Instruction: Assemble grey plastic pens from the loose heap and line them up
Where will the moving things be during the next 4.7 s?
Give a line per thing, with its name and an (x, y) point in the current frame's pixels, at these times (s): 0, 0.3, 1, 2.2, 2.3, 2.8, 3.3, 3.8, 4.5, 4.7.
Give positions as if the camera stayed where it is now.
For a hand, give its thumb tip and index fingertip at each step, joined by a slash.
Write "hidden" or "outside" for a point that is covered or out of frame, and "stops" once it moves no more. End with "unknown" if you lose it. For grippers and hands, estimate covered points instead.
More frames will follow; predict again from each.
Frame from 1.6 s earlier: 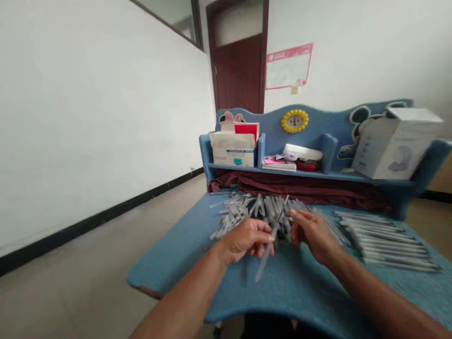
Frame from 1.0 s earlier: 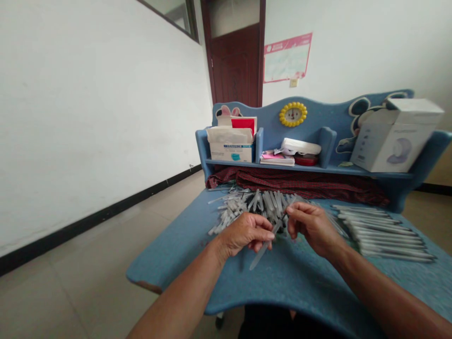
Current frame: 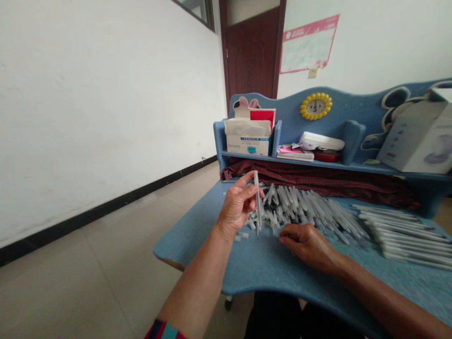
grey translucent pen barrel: (258, 202) (255, 201) (261, 206) (275, 229) (276, 232) (280, 236) stops
left hand: (258, 186)/(257, 173) (255, 186)/(256, 173) (265, 191)/(265, 177) (287, 218)/(292, 203) (290, 223)/(295, 208) (295, 228)/(295, 219) (296, 229)/(295, 222) stops
right hand: (282, 240)/(281, 246) (283, 237)/(283, 244) (318, 223)/(317, 228) (308, 212)/(302, 214) (310, 208)/(302, 210) (305, 209)/(300, 213) (305, 211)/(303, 217) stops

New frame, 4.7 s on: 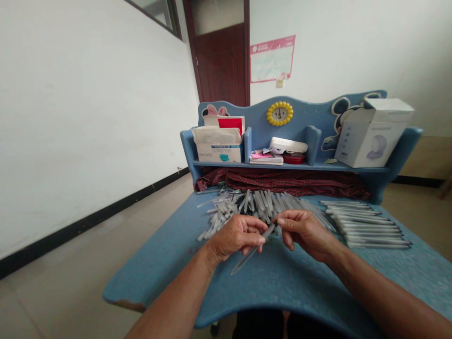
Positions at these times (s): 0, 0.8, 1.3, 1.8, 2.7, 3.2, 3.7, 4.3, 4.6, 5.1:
grey translucent pen barrel: (254, 249) (253, 248) (253, 249) (253, 251) (253, 243) (253, 240) stops
right hand: (277, 221)/(275, 228) (278, 223)/(277, 222) (278, 223)/(280, 225) (278, 224)/(277, 226) (276, 230)/(274, 224) (274, 228)/(279, 239) (275, 221)/(282, 239) (273, 228)/(277, 236) (273, 227)/(277, 236) (272, 227)/(282, 238)

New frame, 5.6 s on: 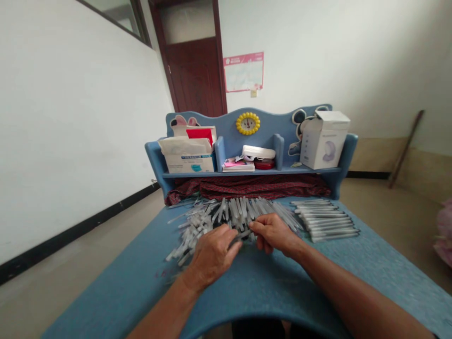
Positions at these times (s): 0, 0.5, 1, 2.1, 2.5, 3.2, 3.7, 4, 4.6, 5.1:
grey translucent pen barrel: (234, 241) (242, 234) (245, 237) (246, 230) (244, 229) (235, 227) (237, 226) (236, 227) (234, 231) (233, 235)
small clear pen cap: hidden hidden hidden hidden hidden (212, 223) (218, 217) (217, 219) (218, 224) (220, 229)
right hand: (249, 224)/(257, 236) (255, 220)/(262, 232) (256, 224)/(262, 235) (256, 233)/(260, 240) (255, 234)/(259, 242) (251, 234)/(254, 241) (251, 233)/(254, 241) (250, 234)/(254, 242) (246, 236)/(252, 245) (243, 240)/(248, 249)

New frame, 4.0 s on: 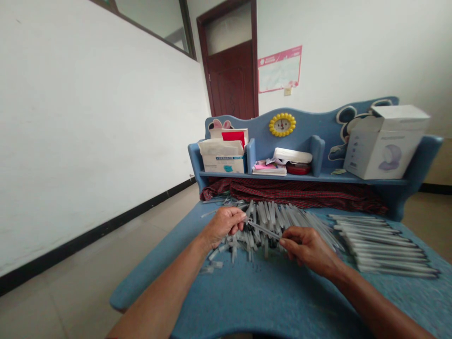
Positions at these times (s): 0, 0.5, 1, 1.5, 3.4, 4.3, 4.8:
small clear pen cap: (246, 219) (247, 225) (248, 230) (250, 225) hidden hidden hidden
left hand: (247, 215)/(244, 225) (250, 221)/(247, 230) (252, 224)/(247, 234) (253, 219)/(249, 230) (235, 232)/(233, 238) (240, 234)/(238, 238) (240, 230)/(238, 235)
right hand: (280, 241)/(283, 250) (276, 243)/(281, 253) (271, 246)/(277, 257) (275, 240)/(273, 241) (299, 239)/(298, 243) (263, 255)/(272, 255) (285, 240)/(291, 249)

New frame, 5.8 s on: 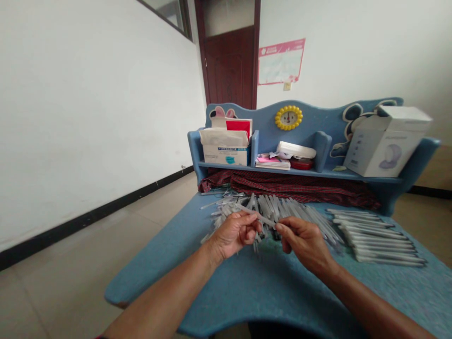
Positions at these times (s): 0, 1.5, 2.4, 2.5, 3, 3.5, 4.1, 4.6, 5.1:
grey translucent pen barrel: (256, 215) (241, 208) (227, 204) (226, 204) (227, 206) (233, 207) stops
thin pen refill: hidden hidden (269, 215) (269, 213) (265, 215) (259, 220) hidden hidden hidden
left hand: (258, 217)/(259, 220) (243, 208)/(243, 207) (230, 202)/(230, 206) (229, 202)/(229, 206) (229, 203)/(229, 206) (237, 206)/(235, 208) (241, 206)/(244, 210) (238, 204)/(240, 208) (238, 204)/(240, 207)
right hand: (277, 226)/(277, 237) (269, 244)/(267, 242) (284, 221)/(286, 227) (289, 217)/(290, 226) (286, 220)/(287, 229) (274, 231)/(273, 233) (276, 225)/(278, 231) (282, 238)/(281, 237) (280, 240)/(279, 241)

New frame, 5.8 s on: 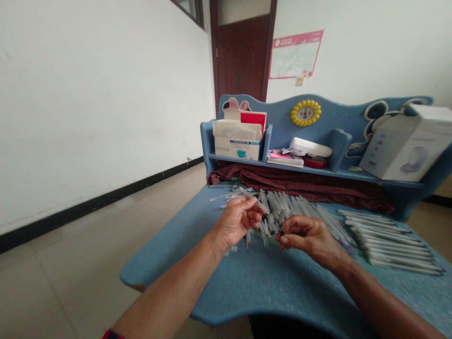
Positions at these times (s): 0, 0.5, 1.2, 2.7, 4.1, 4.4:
grey translucent pen barrel: (254, 201) (262, 210) stops
small black pen end plug: (280, 235) (278, 232) (278, 233) (277, 227) stops
left hand: (258, 201)/(258, 206) (266, 208)/(265, 213) stops
right hand: (281, 240)/(283, 235) (276, 235)/(280, 239) (276, 237)/(279, 242) (275, 225)/(271, 237) (277, 223)/(277, 231) (276, 224)/(277, 235)

